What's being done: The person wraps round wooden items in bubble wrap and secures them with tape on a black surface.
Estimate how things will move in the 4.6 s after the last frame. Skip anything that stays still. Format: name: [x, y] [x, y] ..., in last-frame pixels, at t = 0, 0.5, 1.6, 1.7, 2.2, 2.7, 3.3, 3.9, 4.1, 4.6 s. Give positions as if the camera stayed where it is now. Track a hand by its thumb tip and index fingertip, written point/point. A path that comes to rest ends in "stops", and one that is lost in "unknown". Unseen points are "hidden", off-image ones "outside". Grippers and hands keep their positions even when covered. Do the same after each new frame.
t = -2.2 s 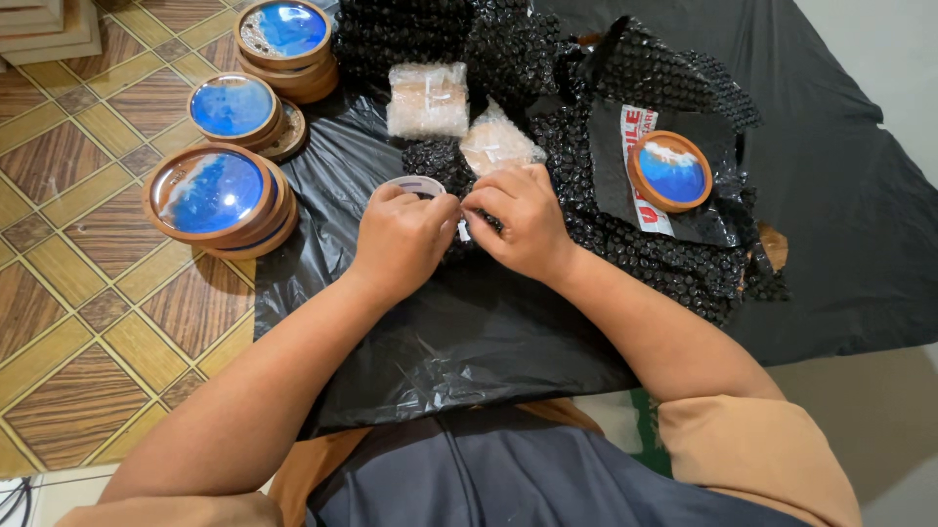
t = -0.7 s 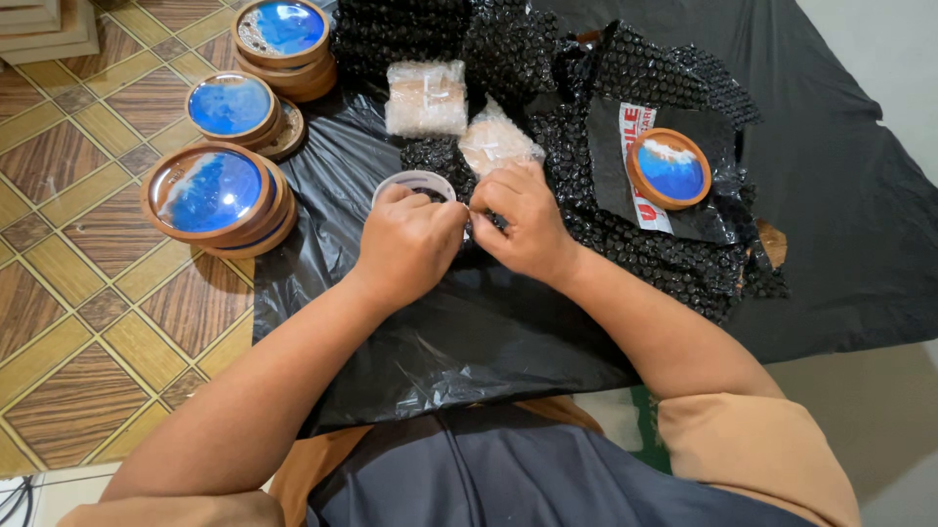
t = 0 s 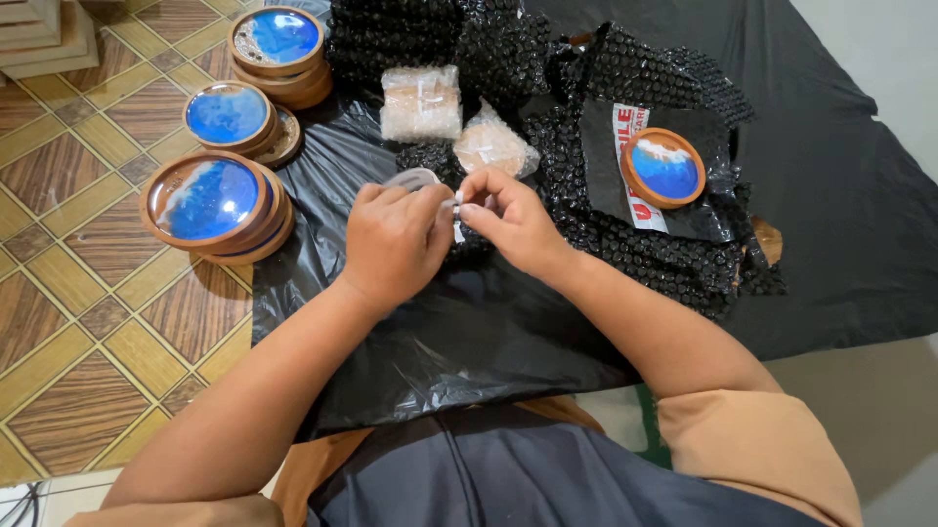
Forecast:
roll of tape: [410, 193] [399, 196] [341, 174] [340, 175] [336, 180] [328, 182] stops
black bubble-wrapped package: [447, 202] [447, 202] [447, 202] [447, 202] [447, 202] [447, 202] [448, 213] [446, 217] [442, 220] [451, 229]
small strip of white tape: [459, 199] [464, 199] [470, 182] [467, 183] [481, 175] hidden hidden hidden hidden hidden
left hand: [447, 203]/[448, 194] [453, 209]/[446, 214] [391, 173]/[390, 169] [390, 177]/[390, 166] [384, 189]/[371, 140] [401, 191]/[392, 182] [427, 205]/[407, 166] [435, 204]/[394, 167] [434, 203]/[401, 162] [447, 209]/[438, 171]
right hand: [460, 211]/[461, 202] [461, 199]/[459, 204] [485, 182]/[475, 184] [482, 183]/[470, 184] [494, 176]/[483, 178] [483, 187]/[475, 167] [475, 208]/[457, 179] [461, 217]/[471, 154] [457, 214]/[482, 144] [461, 204]/[481, 134]

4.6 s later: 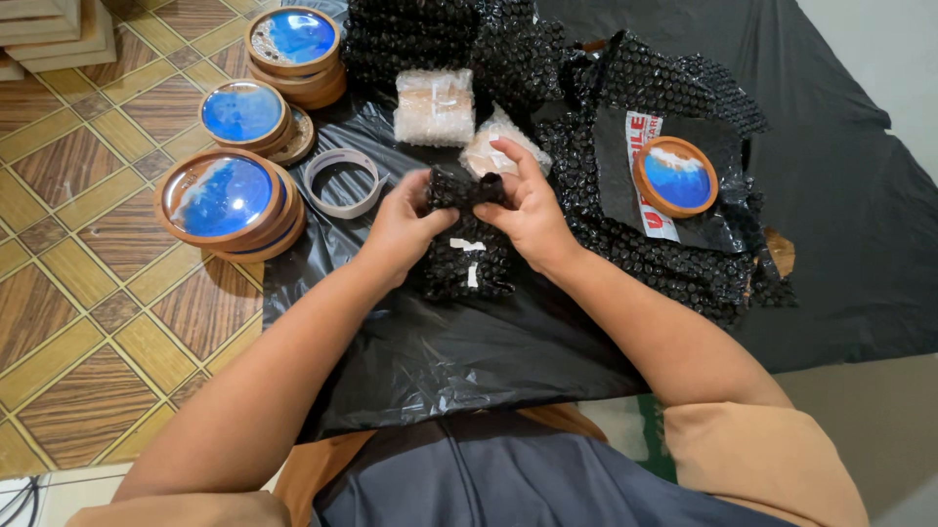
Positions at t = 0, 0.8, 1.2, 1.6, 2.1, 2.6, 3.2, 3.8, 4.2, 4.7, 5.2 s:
black bubble-wrapped package: [465, 234] [461, 236] [467, 232] [466, 236] [462, 247] [462, 246] [467, 246] [463, 232] [462, 205] [449, 125] [432, 86]
small strip of white tape: hidden hidden hidden [486, 194] [468, 228] [465, 228] [468, 231] [464, 221] [459, 196] [452, 115] [437, 76]
left hand: [460, 213]/[452, 175] [443, 209]/[455, 207] [456, 205]/[447, 184] [453, 219]/[448, 192] [458, 222]/[457, 200] [456, 221]/[456, 200] [455, 222]/[454, 200] [451, 209]/[449, 186] [394, 167]/[412, 157] [398, 188]/[420, 178] [418, 188]/[442, 185]
right hand: [474, 209]/[496, 140] [468, 219]/[488, 150] [478, 213]/[492, 141] [489, 199]/[493, 197] [466, 230]/[475, 227] [466, 230]/[480, 227] [468, 223]/[489, 206] [462, 223]/[472, 169] [479, 206]/[473, 192] [474, 117]/[470, 109] [441, 137]/[432, 95]

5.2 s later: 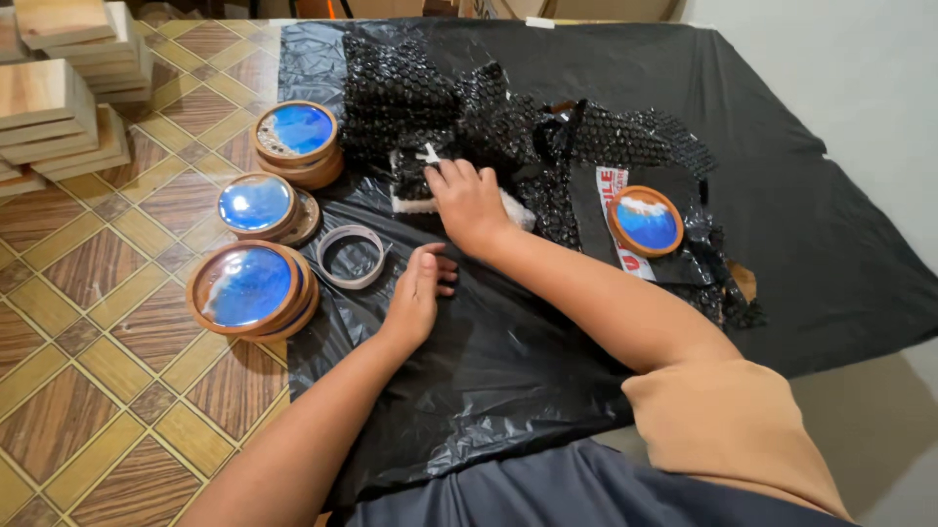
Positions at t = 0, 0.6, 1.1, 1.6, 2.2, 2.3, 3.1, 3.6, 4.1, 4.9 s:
black bubble-wrapped package: [428, 165] [426, 170] [426, 170] [426, 170] [405, 179] [395, 179] stops
round item in clear bubble wrap: [510, 214] [489, 216] [491, 211] [428, 145] [412, 144] [403, 143] stops
square package in clear bubble wrap: [421, 196] [421, 196] [421, 196] [421, 196] [407, 198] [396, 198] stops
wooden coaster with blue resin: [645, 221] [645, 221] [645, 221] [645, 221] [645, 221] [645, 221] [646, 223] [646, 224] [693, 195] [621, 223]
black bubble wrap sheet with fragile label: [636, 224] [636, 224] [636, 224] [636, 224] [636, 224] [636, 224] [636, 224] [636, 224] [643, 212] [498, 273]
left hand: [424, 257]/[443, 248] [430, 256]/[448, 252] [436, 256]/[452, 253] [441, 258]/[454, 253] [441, 258]/[456, 253] [442, 259]/[455, 255] [489, 344]/[483, 316] [628, 231]/[591, 242] [592, 189]/[592, 178] [422, 295]/[385, 264]
right hand: [437, 204]/[427, 170] [485, 227]/[503, 177] [500, 214]/[501, 196] [448, 151]/[465, 135] [422, 166]/[442, 151] [412, 168]/[435, 151] [640, 199]/[629, 190] [652, 206]/[657, 186] [724, 172]/[712, 178] [643, 188]/[632, 188]

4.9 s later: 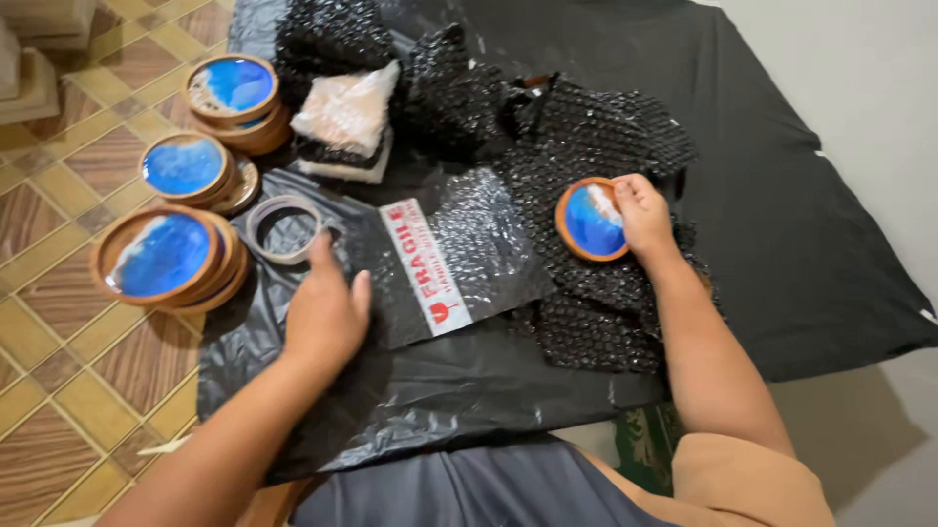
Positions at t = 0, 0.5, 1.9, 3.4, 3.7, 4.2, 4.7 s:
black bubble wrap sheet with fragile label: [447, 259] [413, 272] hidden [418, 263] stops
small wooden coaster with blue resin: [183, 165] [183, 165] [206, 183] [442, 235] [423, 240] [421, 247] [417, 262]
left hand: [364, 276]/[328, 241] [400, 310]/[391, 297] [409, 305]/[399, 294] [410, 302]/[415, 270] [411, 304]/[410, 279] [397, 285]/[400, 277] [358, 259]/[356, 243]
right hand: [620, 184]/[610, 183] [621, 179]/[614, 180] [239, 214]/[159, 163] [424, 275]/[433, 195] [415, 285]/[446, 225] [419, 285]/[429, 235] [422, 307]/[405, 237]

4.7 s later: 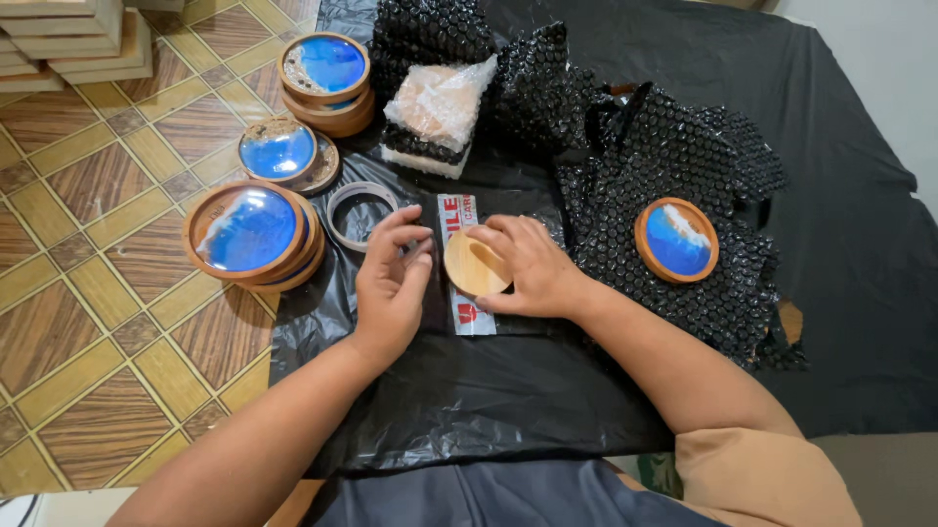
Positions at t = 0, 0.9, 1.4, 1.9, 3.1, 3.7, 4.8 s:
roll of tape: [361, 215] [361, 215] [366, 218] [349, 199] [349, 190] stops
small wooden coaster with blue resin: [478, 261] [478, 257] [482, 257] [495, 248] [478, 260] stops
left hand: [424, 255]/[425, 238] [475, 317]/[492, 292] [383, 247]/[377, 242] [368, 230]/[363, 229] [425, 270]/[433, 259] [419, 259]/[414, 228] [461, 287]/[457, 274]
right hand: [478, 307]/[468, 233] [478, 304]/[478, 244] [484, 301]/[481, 242] [499, 292]/[494, 232] [485, 305]/[474, 242] [482, 307]/[475, 242] [511, 380]/[497, 326]

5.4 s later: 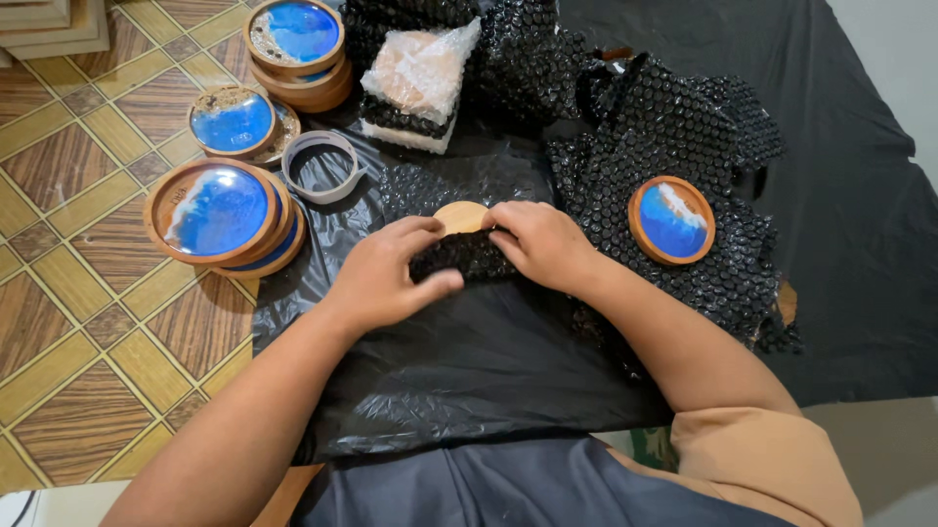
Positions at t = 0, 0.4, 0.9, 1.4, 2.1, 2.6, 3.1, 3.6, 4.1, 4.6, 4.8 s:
left hand: [460, 280]/[438, 249] [430, 247]/[432, 240] [454, 260]/[457, 253] [465, 285]/[466, 257] [466, 290]/[464, 272] [461, 282]/[460, 267] [458, 280]/[457, 265] [462, 275]/[453, 272] stops
right hand: [491, 237]/[488, 227] [488, 232]/[485, 221] [475, 258]/[474, 252] [485, 231]/[477, 202] [497, 194]/[492, 157] [494, 217]/[494, 209] [491, 224]/[481, 221] [501, 229]/[494, 231] [471, 254]/[480, 249] [543, 282]/[540, 256] [755, 298]/[724, 275]

